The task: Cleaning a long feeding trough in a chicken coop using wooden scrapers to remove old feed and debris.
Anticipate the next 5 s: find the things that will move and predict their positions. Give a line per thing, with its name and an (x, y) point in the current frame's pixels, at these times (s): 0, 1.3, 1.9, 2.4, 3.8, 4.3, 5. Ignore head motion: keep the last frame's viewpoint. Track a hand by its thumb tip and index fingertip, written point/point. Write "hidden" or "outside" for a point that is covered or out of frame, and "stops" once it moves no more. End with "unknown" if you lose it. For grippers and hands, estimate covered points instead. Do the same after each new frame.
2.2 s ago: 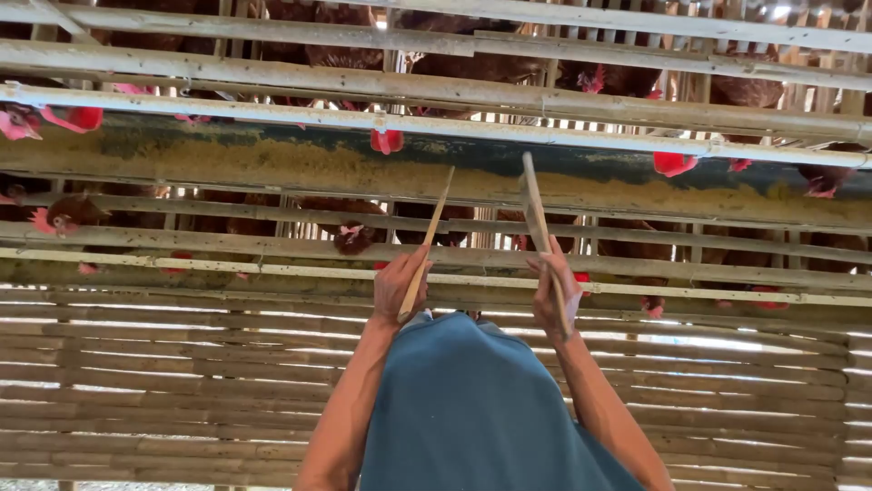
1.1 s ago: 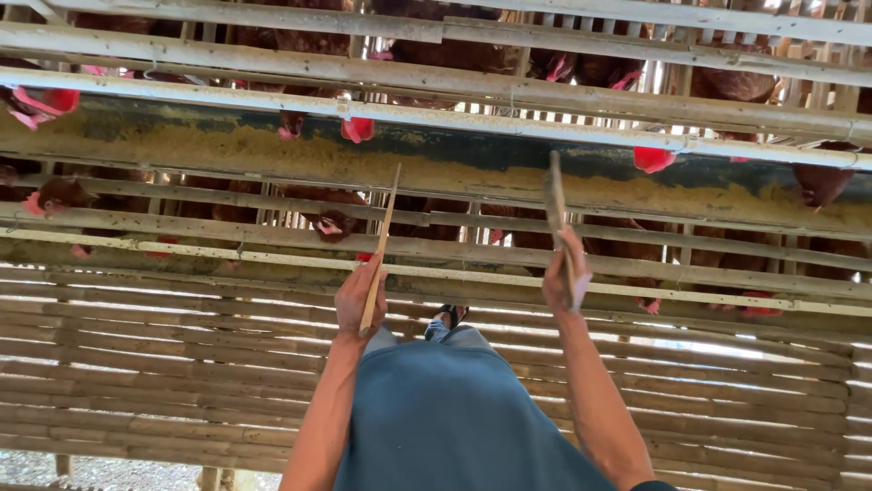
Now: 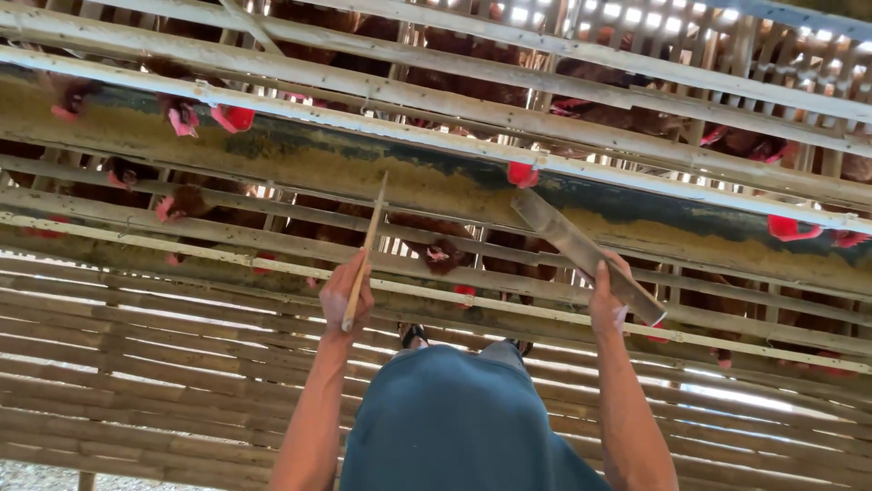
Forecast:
thin wooden scraper: (367, 251) (344, 219) (295, 217) (235, 204) (287, 229) (303, 221) (318, 221)
wide flat bamboo scraper: (589, 256) (505, 232) (438, 224) (345, 210) (388, 215) (413, 223) (461, 239)
left hand: (371, 268)/(369, 255) (346, 224)/(343, 211) (300, 234)/(298, 220) (241, 219)/(238, 207) (288, 249)/(289, 235) (299, 240)/(303, 225) (313, 242)/(318, 226)
right hand: (604, 260)/(604, 248) (516, 236)/(508, 227) (448, 232)/(443, 219) (339, 224)/(361, 225) (383, 252)/(407, 225) (410, 241)/(415, 237) (452, 258)/(459, 259)

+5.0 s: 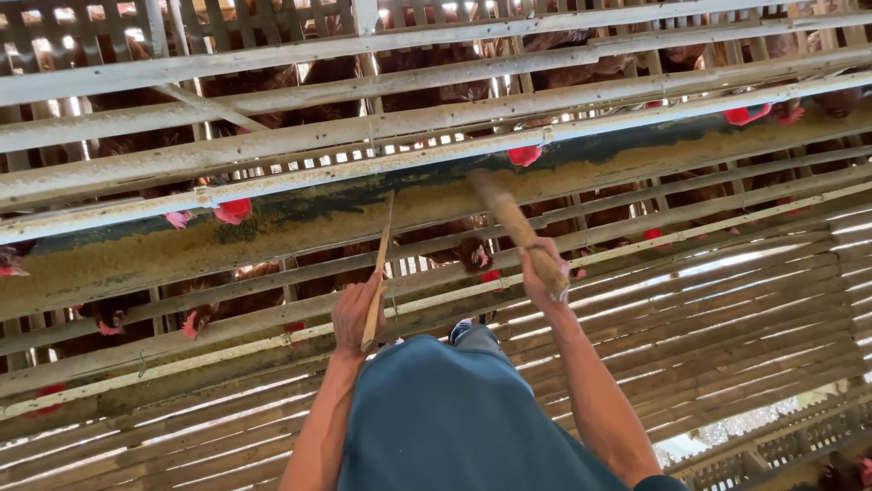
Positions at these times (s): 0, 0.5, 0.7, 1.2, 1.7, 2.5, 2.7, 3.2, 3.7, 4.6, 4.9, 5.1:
thin wooden scraper: (380, 269) (374, 272) (367, 276) (355, 282) (346, 284) (302, 296) (320, 296) (291, 304) (309, 290) (326, 282) stops
wide flat bamboo scraper: (518, 229) (525, 227) (534, 225) (513, 221) (470, 238) (426, 247) (385, 264) (354, 266) (375, 260) (454, 245) (461, 242) (486, 239)
left hand: (385, 290)/(382, 273) (377, 292)/(375, 279) (370, 297)/(368, 284) (359, 302)/(355, 287) (354, 303)/(349, 290) (309, 315)/(303, 299) (329, 313)/(322, 297) (298, 321)/(291, 305) (313, 307)/(308, 291) (332, 303)/(327, 287) stops
right hand: (516, 249)/(524, 247) (519, 243)/(521, 245) (525, 240)/(528, 242) (502, 241)/(501, 241) (467, 259)/(465, 264) (419, 277)/(417, 280) (387, 292)/(385, 294) (364, 298)/(363, 298) (382, 279)/(380, 284) (454, 270)/(454, 272) (463, 269)/(463, 270) (482, 263)/(483, 267)

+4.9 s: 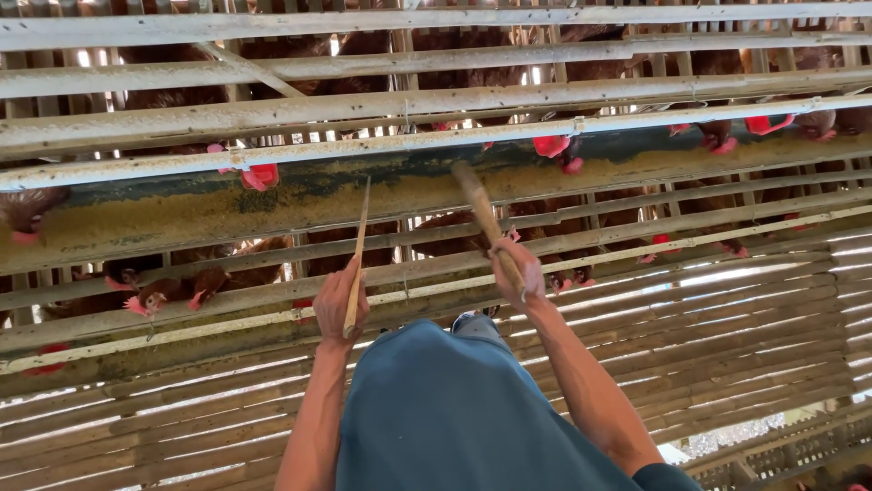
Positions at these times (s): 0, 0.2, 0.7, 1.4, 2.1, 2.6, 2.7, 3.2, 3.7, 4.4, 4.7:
thin wooden scraper: (358, 255) (355, 256) (362, 258) (477, 213) (489, 218) (468, 206) (464, 209) (460, 220) (471, 218) (463, 215) (469, 220)
wide flat bamboo scraper: (489, 226) (514, 225) (543, 223) (567, 206) (569, 213) (556, 201) (559, 203) (550, 216) (541, 212) (552, 214) (550, 222)
left hand: (362, 275)/(359, 259) (358, 276)/(355, 259) (366, 277)/(363, 262) (486, 219)/(481, 214) (497, 220)/(492, 210) (471, 216)/(468, 200) (469, 219)/(465, 203) (465, 230)/(461, 220) (474, 226)/(473, 217) (468, 224)/(464, 213) (475, 228)/(472, 218)
right hand: (489, 254)/(489, 254) (508, 249)/(509, 252) (536, 247)/(538, 246) (565, 208)/(570, 204) (571, 217)/(570, 227) (555, 209)/(568, 209) (557, 212)/(569, 213) (552, 220)/(559, 222) (542, 219)/(549, 222) (560, 219)/(568, 220) (550, 227)/(558, 228)

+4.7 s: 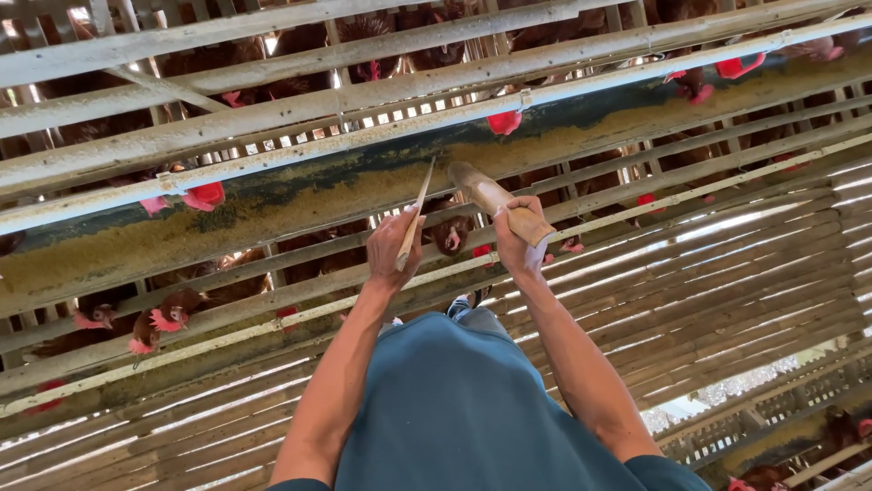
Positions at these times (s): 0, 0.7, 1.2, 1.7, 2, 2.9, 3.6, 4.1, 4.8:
thin wooden scraper: (417, 213) (418, 207) (399, 201) (393, 229) (363, 242) (356, 248) (324, 260) (272, 283) (278, 279)
wide flat bamboo scraper: (500, 203) (498, 193) (490, 174) (502, 200) (459, 195) (555, 182) (535, 193) (341, 243) (347, 234)
left hand: (424, 219)/(421, 210) (423, 215)/(420, 205) (405, 206)/(400, 192) (397, 245)/(393, 232) (366, 258)/(363, 243) (358, 262)/(355, 247) (329, 273)/(324, 259) (282, 295)/(272, 281) (286, 296)/(279, 281)
right hand: (501, 209)/(509, 209) (501, 198)/(510, 197) (487, 182)/(496, 184) (503, 212)/(511, 215) (465, 218)/(470, 216) (552, 201)/(555, 198) (532, 216)/(540, 213) (364, 276)/(355, 270) (358, 259)/(357, 256)

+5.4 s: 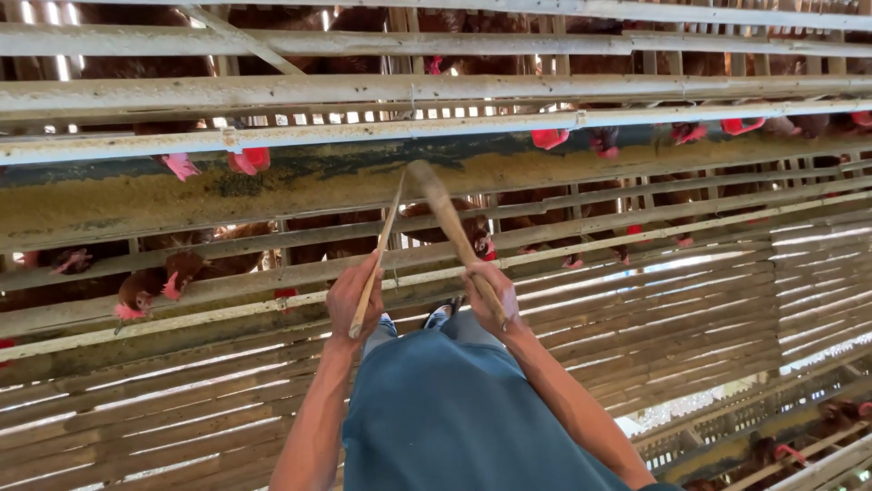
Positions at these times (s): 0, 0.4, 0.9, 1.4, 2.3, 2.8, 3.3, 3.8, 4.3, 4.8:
thin wooden scraper: (379, 254) (386, 262) (412, 267) (417, 265) (364, 280) (170, 314) (117, 316) (115, 324) (134, 328) (162, 313)
wide flat bamboo scraper: (458, 240) (494, 238) (536, 242) (554, 250) (482, 227) (302, 216) (232, 218) (209, 218) (248, 225) (321, 216)
left hand: (384, 272)/(381, 253) (390, 281)/(388, 262) (415, 285)/(410, 267) (421, 284)/(415, 264) (375, 300)/(371, 280) (185, 334)/(176, 312) (128, 335)/(122, 314) (137, 340)/(123, 323) (158, 340)/(143, 326) (182, 328)/(170, 313)
right hand: (463, 275)/(464, 271) (494, 269)/(498, 271) (531, 278)/(537, 279) (552, 281)/(559, 285) (496, 245)/(496, 241) (317, 229)/(318, 225) (252, 227)/(249, 217) (228, 235)/(221, 225) (271, 239)/(270, 234) (339, 226)/(338, 225)

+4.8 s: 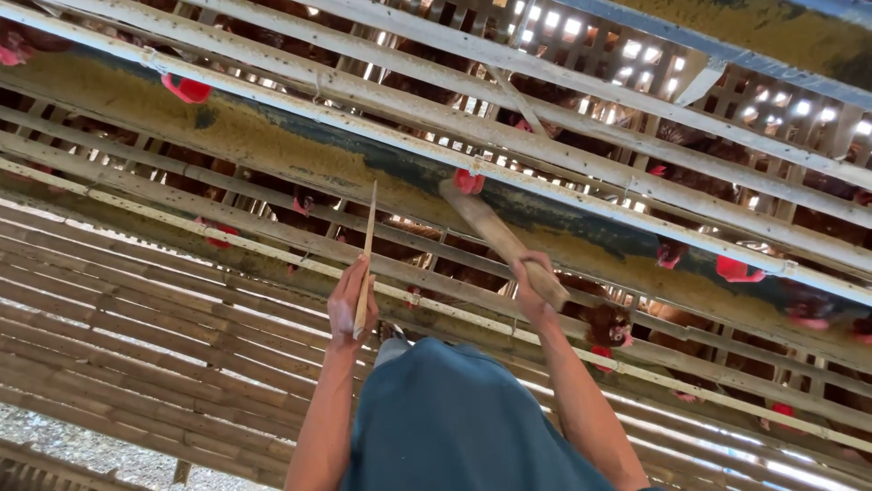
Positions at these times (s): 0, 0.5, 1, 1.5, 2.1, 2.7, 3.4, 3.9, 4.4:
thin wooden scraper: (367, 259) (370, 253) (324, 237) (238, 219) (208, 208) (184, 199) (244, 198) (273, 209) (278, 210)
wide flat bamboo scraper: (504, 243) (471, 233) (433, 216) (389, 194) (324, 165) (269, 146) (374, 196) (429, 228) (372, 205)
left hand: (373, 277)/(370, 262) (373, 269)/(374, 252) (328, 253)/(330, 236) (242, 236)/(243, 223) (210, 224)/(211, 210) (187, 215)/(189, 203) (246, 211)/(250, 200) (273, 218)/(279, 206) (279, 220)/(281, 210)
right hand: (515, 257)/(514, 256) (476, 247)/(485, 249) (438, 230)/(445, 232) (401, 209)/(404, 203) (334, 178)/(335, 173) (281, 160)/(278, 157) (376, 208)/(383, 207) (432, 247)/(432, 244) (372, 226)/(369, 223)

